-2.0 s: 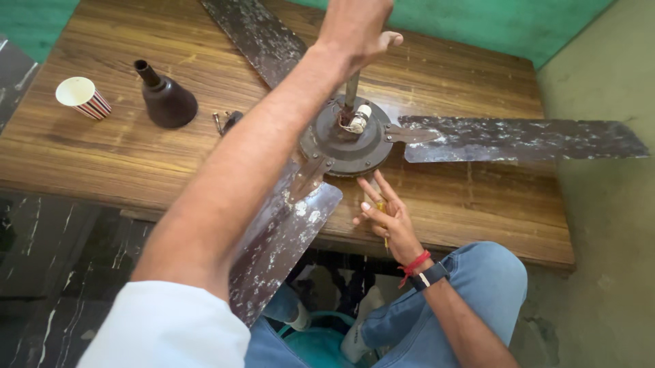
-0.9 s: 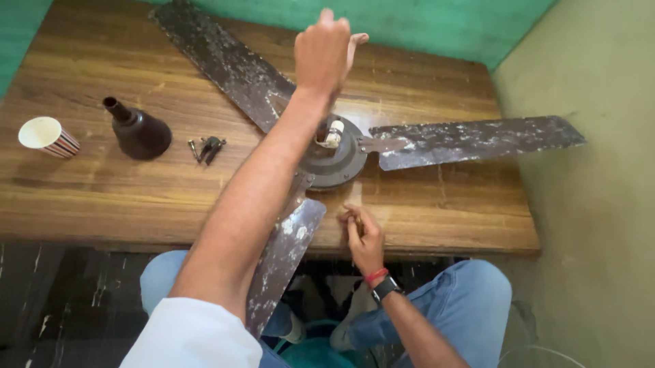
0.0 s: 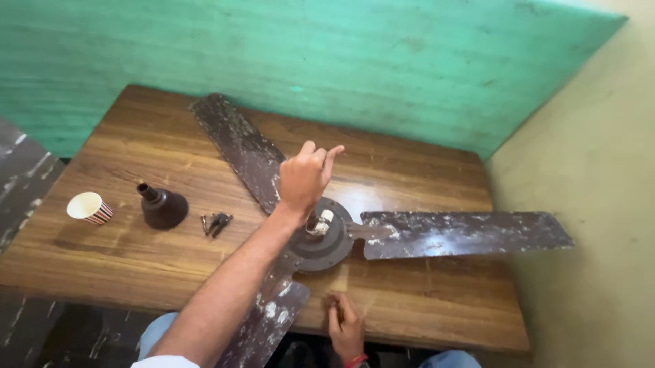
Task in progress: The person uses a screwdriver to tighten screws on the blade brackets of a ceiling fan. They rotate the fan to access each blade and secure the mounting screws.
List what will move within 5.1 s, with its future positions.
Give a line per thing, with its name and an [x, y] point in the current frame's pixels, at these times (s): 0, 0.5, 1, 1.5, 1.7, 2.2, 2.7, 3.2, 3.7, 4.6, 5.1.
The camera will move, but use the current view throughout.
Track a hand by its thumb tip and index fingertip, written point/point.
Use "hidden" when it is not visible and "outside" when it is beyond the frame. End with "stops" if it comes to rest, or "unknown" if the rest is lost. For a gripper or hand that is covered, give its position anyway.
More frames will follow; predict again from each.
small yellow screwdriver: [337, 312] [340, 310] [335, 310] [334, 315] [335, 317] [336, 312] [353, 287] [369, 235] [362, 228] [360, 228] [355, 225]
left hand: [341, 151]/[323, 165] [336, 148]/[322, 164] [341, 150]/[325, 165] [334, 160]/[305, 142] [338, 204]/[313, 188] [328, 227]/[309, 210] [330, 218]/[311, 206] [330, 209]/[314, 209] stops
right hand: [334, 307]/[330, 295] [337, 306]/[332, 296] [332, 303]/[326, 295] [331, 309]/[325, 300] [331, 310]/[326, 302] [339, 313]/[332, 293] [351, 289]/[351, 274] [370, 233]/[380, 215] [362, 225]/[371, 211] [361, 226]/[366, 208] [355, 226]/[358, 208]

